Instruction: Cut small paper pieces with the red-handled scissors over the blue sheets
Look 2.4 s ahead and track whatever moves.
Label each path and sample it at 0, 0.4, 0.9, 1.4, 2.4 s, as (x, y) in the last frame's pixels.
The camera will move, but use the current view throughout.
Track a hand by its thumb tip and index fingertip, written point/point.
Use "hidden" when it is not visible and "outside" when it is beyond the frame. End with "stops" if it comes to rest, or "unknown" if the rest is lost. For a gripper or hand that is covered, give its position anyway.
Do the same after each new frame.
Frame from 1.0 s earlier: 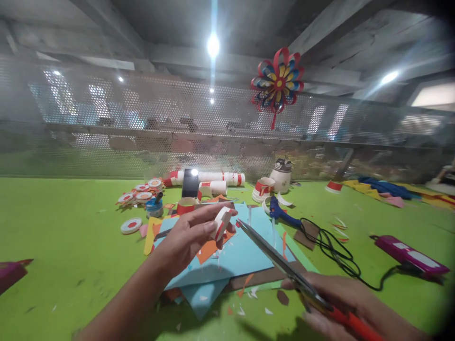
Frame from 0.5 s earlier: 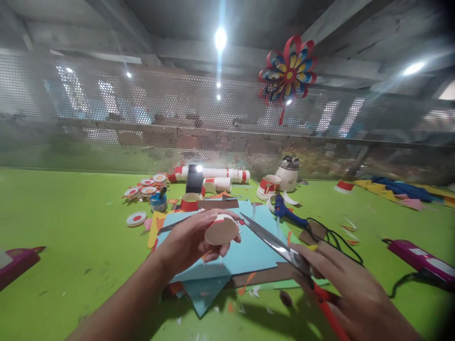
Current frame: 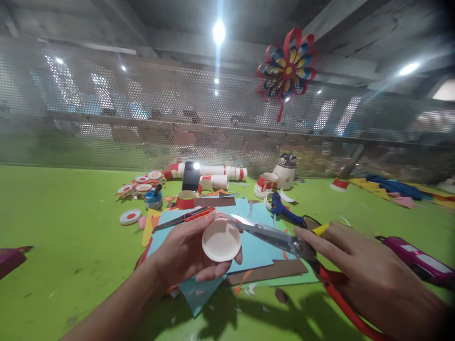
red and yellow handled scissors: (304, 250) (304, 253) (293, 251) stops
right hand: (330, 259)/(296, 234) (334, 263)/(295, 243) (319, 257)/(283, 241) (315, 259)/(283, 245) (317, 260)/(288, 245)

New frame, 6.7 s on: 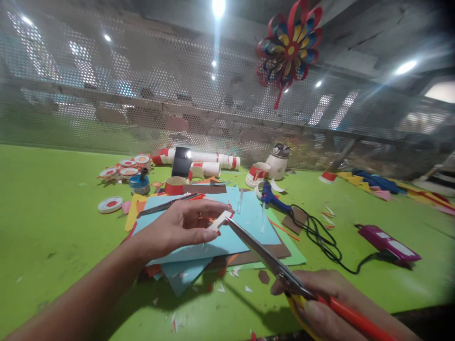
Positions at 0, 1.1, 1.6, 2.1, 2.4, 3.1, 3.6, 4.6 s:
round white paper cup base: (220, 222) (215, 218) (217, 213) (216, 210) stops
left hand: (220, 235)/(233, 213) (211, 230)/(229, 210) (223, 229)/(229, 198) (218, 224)/(224, 195) (221, 225)/(225, 195) (220, 223)/(222, 194) stops

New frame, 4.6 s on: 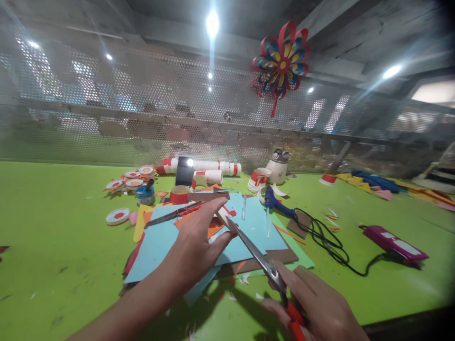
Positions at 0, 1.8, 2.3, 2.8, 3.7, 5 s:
red and yellow handled scissors: (276, 278) hidden (293, 272) (281, 261) (269, 234) (265, 261)
round white paper cup base: (225, 216) (225, 217) (223, 215) (220, 211) (212, 203) (213, 206)
left hand: (228, 230)/(227, 201) (228, 230)/(230, 196) (232, 227)/(230, 201) (229, 220)/(229, 198) (220, 207)/(214, 191) (227, 221)/(211, 196)

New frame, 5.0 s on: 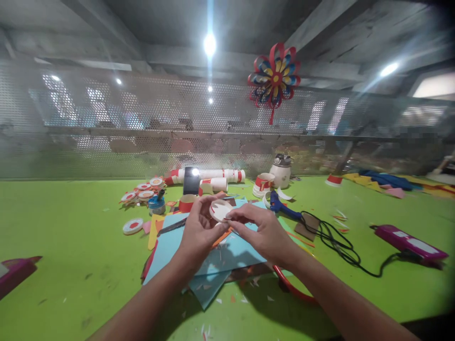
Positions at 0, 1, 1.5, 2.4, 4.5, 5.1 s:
round white paper cup base: (220, 210) (231, 213) (231, 217) (228, 216) (247, 232) (250, 235)
left hand: (234, 222)/(218, 201) (229, 218)/(228, 197) (238, 229)/(234, 204) (223, 214)/(228, 203) (245, 228)/(250, 205) (247, 229)/(246, 204)
right hand: (231, 222)/(225, 219) (237, 222)/(234, 218) (240, 215)/(235, 207) (238, 216)/(236, 207) (212, 260)/(208, 247) (210, 278)/(215, 273)

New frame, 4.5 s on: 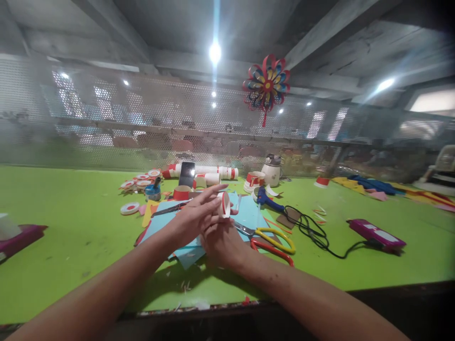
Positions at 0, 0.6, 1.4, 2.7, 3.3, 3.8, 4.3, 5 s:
round white paper cup base: (224, 205) (228, 209) (205, 190) (206, 194) (208, 190) (208, 189) (208, 192) (203, 188)
blue hot glue gun: (265, 199) (265, 199) (265, 199) (261, 195) (276, 172) (261, 188) (264, 197) (263, 196)
left hand: (222, 200)/(230, 185) (224, 201)/(228, 186) (201, 186)/(208, 179) (200, 188)/(210, 186) (203, 186)/(211, 183) (202, 189)/(206, 182) (204, 188)/(207, 183) (200, 185)/(204, 181)
right hand: (197, 237)/(195, 226) (194, 250)/(199, 247) (210, 223)/(210, 216) (262, 199)/(263, 195) (270, 179)/(268, 176) (261, 192)/(260, 187) (266, 201)/(266, 196) (266, 245)/(259, 237)

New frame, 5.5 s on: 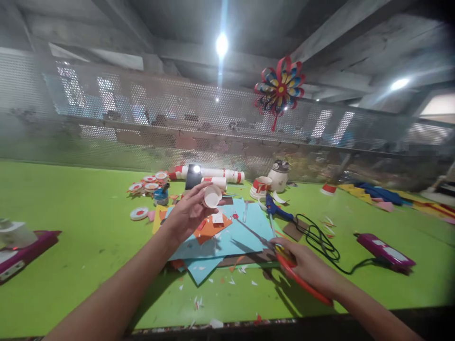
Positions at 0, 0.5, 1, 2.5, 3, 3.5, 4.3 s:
red and yellow handled scissors: (272, 246) (269, 236) (243, 222) (243, 232) stops
right hand: (279, 266)/(267, 247) (272, 247)/(260, 252) (242, 237)/(237, 237) (236, 244)/(233, 239) (236, 245)/(235, 238) (237, 250)/(237, 232) (238, 250)/(235, 239)

